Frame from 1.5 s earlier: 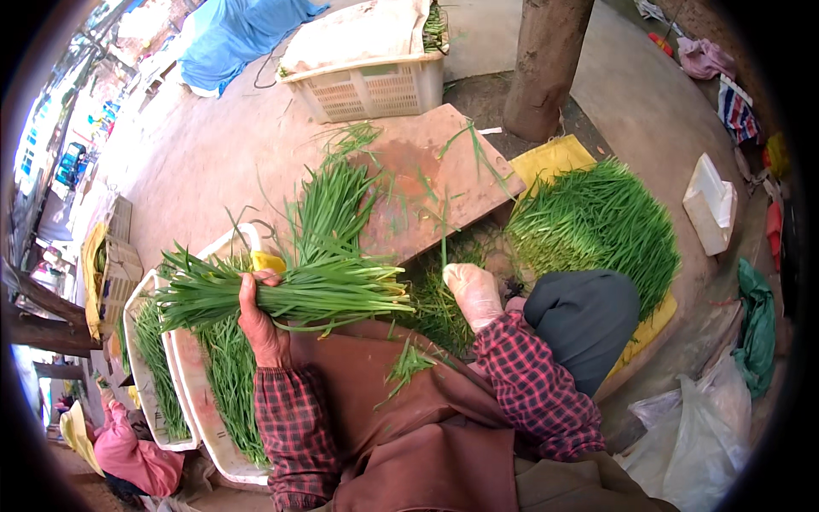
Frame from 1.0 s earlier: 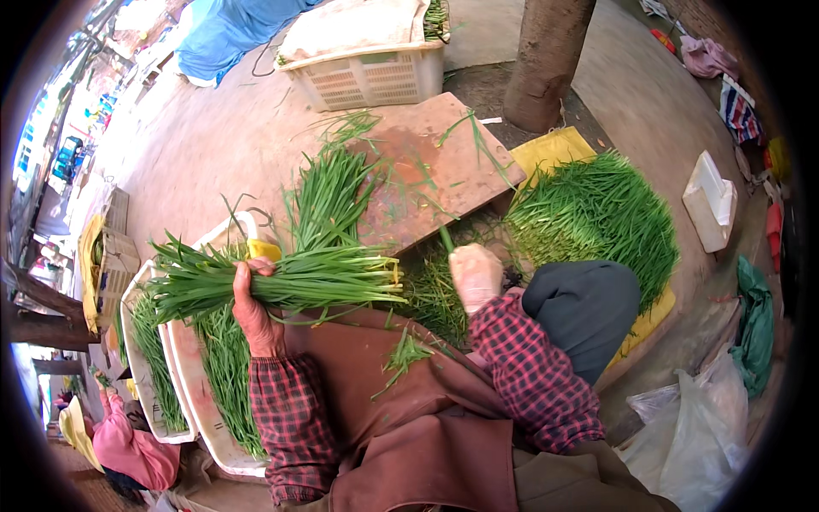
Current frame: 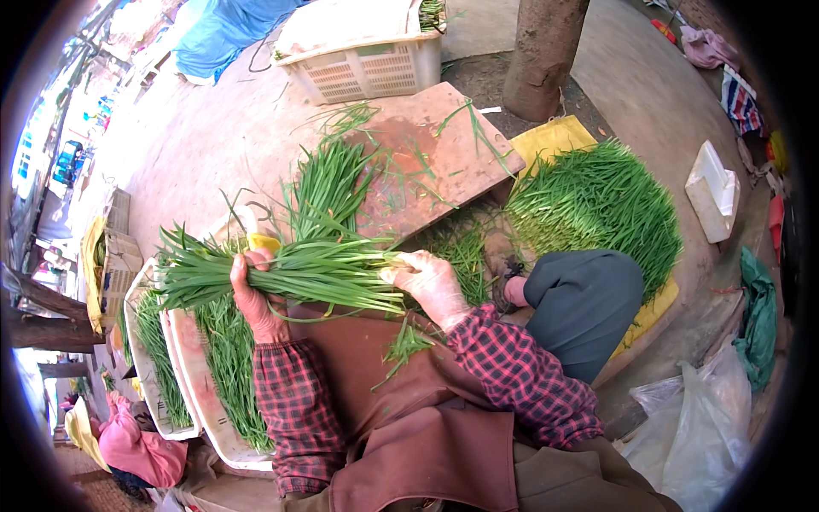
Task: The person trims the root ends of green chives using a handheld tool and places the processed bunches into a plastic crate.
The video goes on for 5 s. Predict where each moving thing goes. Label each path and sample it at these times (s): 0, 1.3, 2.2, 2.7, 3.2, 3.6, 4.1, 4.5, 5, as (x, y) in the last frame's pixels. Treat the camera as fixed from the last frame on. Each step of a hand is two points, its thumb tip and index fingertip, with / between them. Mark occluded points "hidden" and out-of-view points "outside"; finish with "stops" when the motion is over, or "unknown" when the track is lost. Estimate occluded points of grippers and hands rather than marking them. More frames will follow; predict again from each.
bunch of green chives: (282, 271) (291, 281) (273, 282) (262, 288) (268, 293) (267, 293) (266, 294) (265, 296) (280, 309)
left hand: (234, 256)/(253, 268) (258, 260)/(267, 278) (227, 261)/(236, 273) (213, 276)/(217, 269) (224, 278)/(233, 289) stops
right hand: (386, 276)/(389, 262) (364, 265)/(367, 258) (404, 298)/(393, 286) (392, 291)/(391, 295) (389, 291)/(392, 303) (383, 301)/(383, 286) (422, 262)/(430, 265) (401, 283)/(403, 275) (426, 272)/(425, 280)

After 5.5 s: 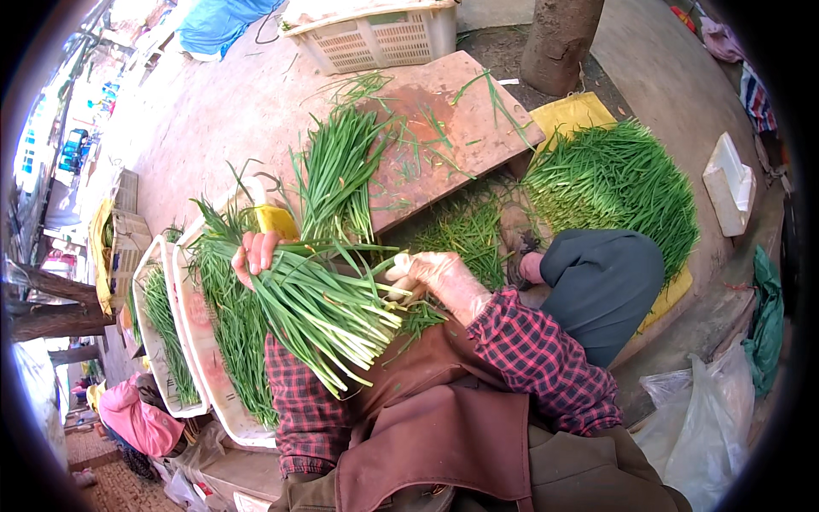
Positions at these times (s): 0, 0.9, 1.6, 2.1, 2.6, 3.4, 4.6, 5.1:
bunch of green chives: (292, 284) (290, 284) (302, 283) (306, 275) (290, 275) (314, 274) stops
left hand: (239, 252)/(248, 265) (235, 254)/(244, 267) (254, 245)/(261, 259) (257, 243)/(265, 256) (233, 249)/(241, 262) (268, 233)/(272, 248) (266, 235)/(273, 248) (274, 231)/(279, 244)
right hand: (402, 260)/(394, 273) (418, 275)/(405, 261) (382, 292)/(370, 278) (409, 272)/(396, 276) (496, 261)/(488, 264) (407, 259)/(410, 254) (435, 259)/(431, 247) (380, 272)/(384, 268)

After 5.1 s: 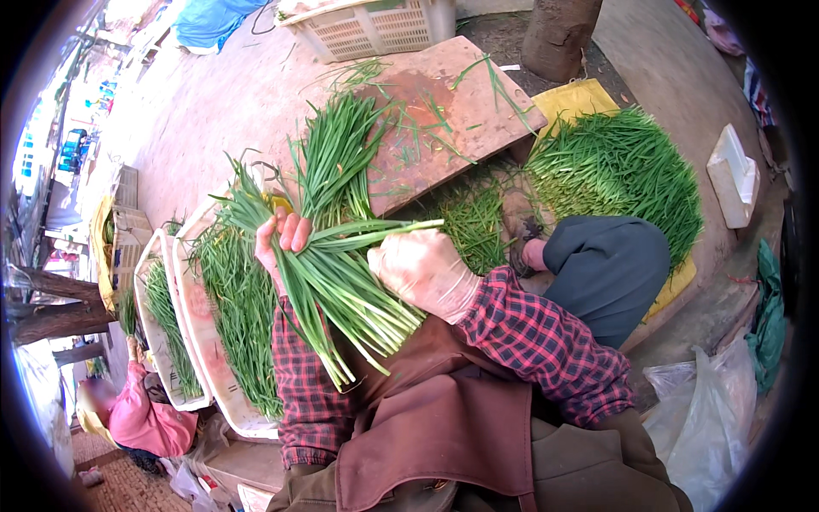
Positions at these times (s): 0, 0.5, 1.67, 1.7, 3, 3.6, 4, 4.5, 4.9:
bunch of green chives: (317, 262) (311, 265) (285, 278) (284, 275) (337, 222) (334, 216) (342, 216) (340, 219) (328, 215)
left hand: (270, 220)/(277, 234) (260, 226)/(269, 234) (238, 239)/(244, 251) (235, 238)/(241, 250) (297, 213)/(314, 205) (291, 216)/(306, 204) (299, 217)/(313, 203) (296, 213)/(310, 203) (276, 216)/(285, 206)
right hand: (378, 260)/(383, 255) (438, 259)/(431, 258) (401, 243)/(400, 245) (407, 240)/(407, 244) (439, 192)/(433, 189) (404, 200)/(421, 201) (404, 204)/(429, 206) (444, 185)/(437, 200) (449, 206)/(450, 196)

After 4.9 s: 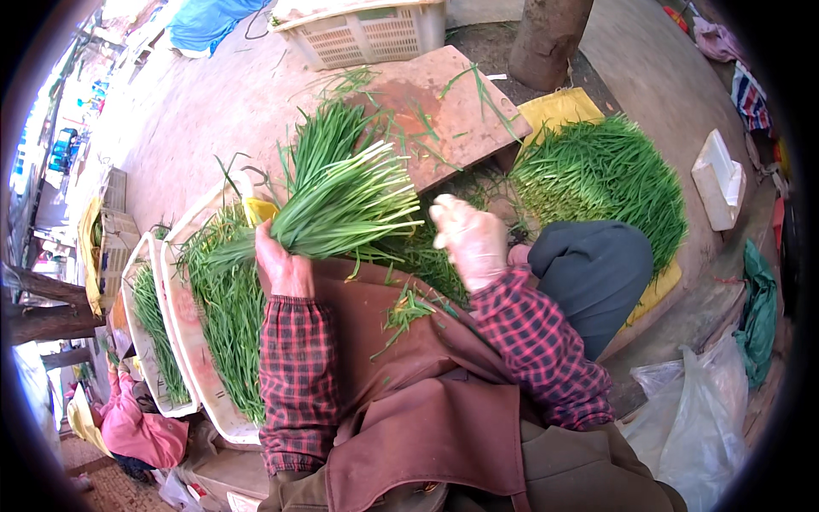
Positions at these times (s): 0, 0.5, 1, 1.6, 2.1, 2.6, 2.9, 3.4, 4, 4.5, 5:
bunch of green chives: (317, 219) (311, 221) (310, 218) (308, 219) (306, 216) (305, 208) (303, 205) (307, 203) (281, 196) (277, 205) (262, 253)
left hand: (266, 219)/(275, 209) (261, 223)/(273, 210) (258, 219)/(268, 209) (256, 222)/(266, 210) (260, 226)/(271, 212) (268, 222)/(276, 208) (264, 222)/(273, 206) (269, 219)/(279, 208) (244, 213)/(255, 201) (241, 219)/(250, 204) (210, 203)/(216, 220)
right hand: (436, 210)/(438, 201) (446, 192)/(452, 203) (368, 223)/(379, 209) (420, 202)/(422, 191) (402, 217)/(395, 210) (460, 204)/(451, 200) (357, 240)/(358, 244) (342, 357)/(343, 361) (418, 280)/(421, 293) (411, 255)/(412, 264) (428, 238)/(427, 247)

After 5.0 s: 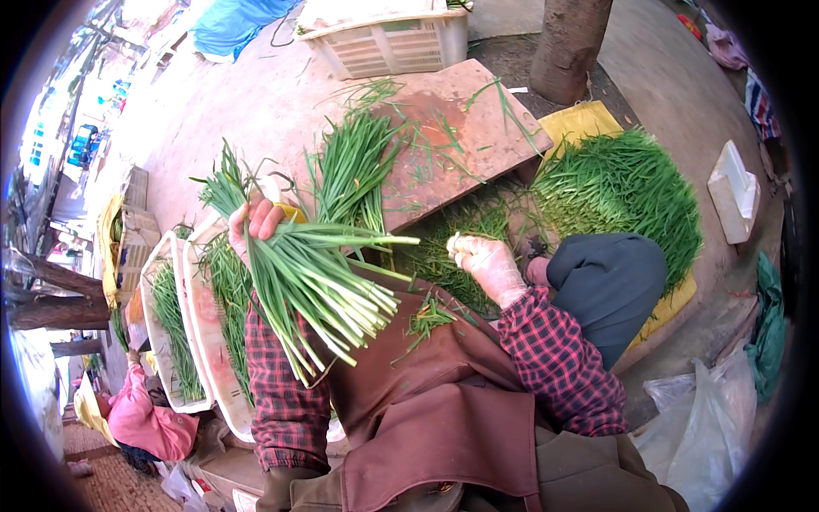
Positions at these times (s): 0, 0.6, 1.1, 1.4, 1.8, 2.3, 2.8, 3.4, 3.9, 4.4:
bunch of green chives: (289, 259) (302, 266) (302, 242) (294, 246) (322, 269) (404, 244) (451, 229) (418, 236) (409, 229) (400, 239)
left hand: (239, 208)/(244, 224) (255, 205)/(260, 214) (253, 196)/(260, 217) (240, 202)/(250, 225) (285, 213)/(292, 221) (416, 189)/(419, 203) (338, 207)/(341, 197) (416, 317)/(443, 291) (415, 318)/(433, 292) (395, 317)/(423, 296)
right hand: (450, 249)/(449, 257) (457, 242)/(449, 232) (396, 339)/(383, 320) (466, 290)/(463, 278) (433, 251)/(405, 262) (430, 257)/(388, 257) (473, 206)/(420, 216) (422, 234)/(414, 233) (423, 230)/(412, 226) (441, 245)/(434, 246)

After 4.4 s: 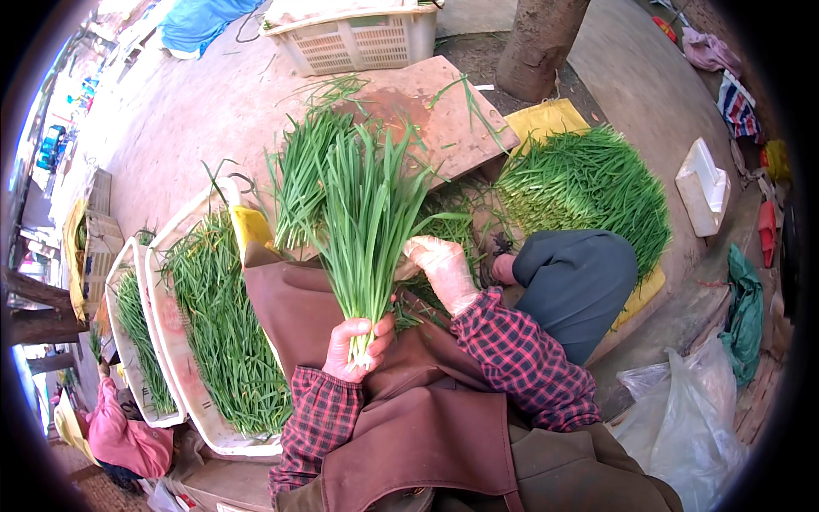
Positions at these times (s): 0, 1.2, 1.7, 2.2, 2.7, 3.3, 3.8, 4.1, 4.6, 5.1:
bunch of green chives: (366, 241) (378, 219) (374, 217) (416, 203) (390, 226) (363, 234) (363, 238) (361, 238) (364, 240) (370, 240)
left hand: (363, 322)/(391, 299) (404, 309)/(395, 290) (395, 300)/(382, 275) (389, 294)/(368, 236) (386, 293)/(387, 269) (378, 309)/(384, 284) (377, 309)/(385, 281) (380, 311)/(384, 285) stops
right hand: (408, 246)/(401, 247) (390, 246)/(386, 237) (399, 275)/(388, 235) (390, 248)/(380, 239) (388, 265)/(378, 250) (387, 268)/(377, 266) (392, 264)/(387, 265) (407, 253)/(404, 258) (388, 231)/(385, 229) (453, 199)/(442, 194)

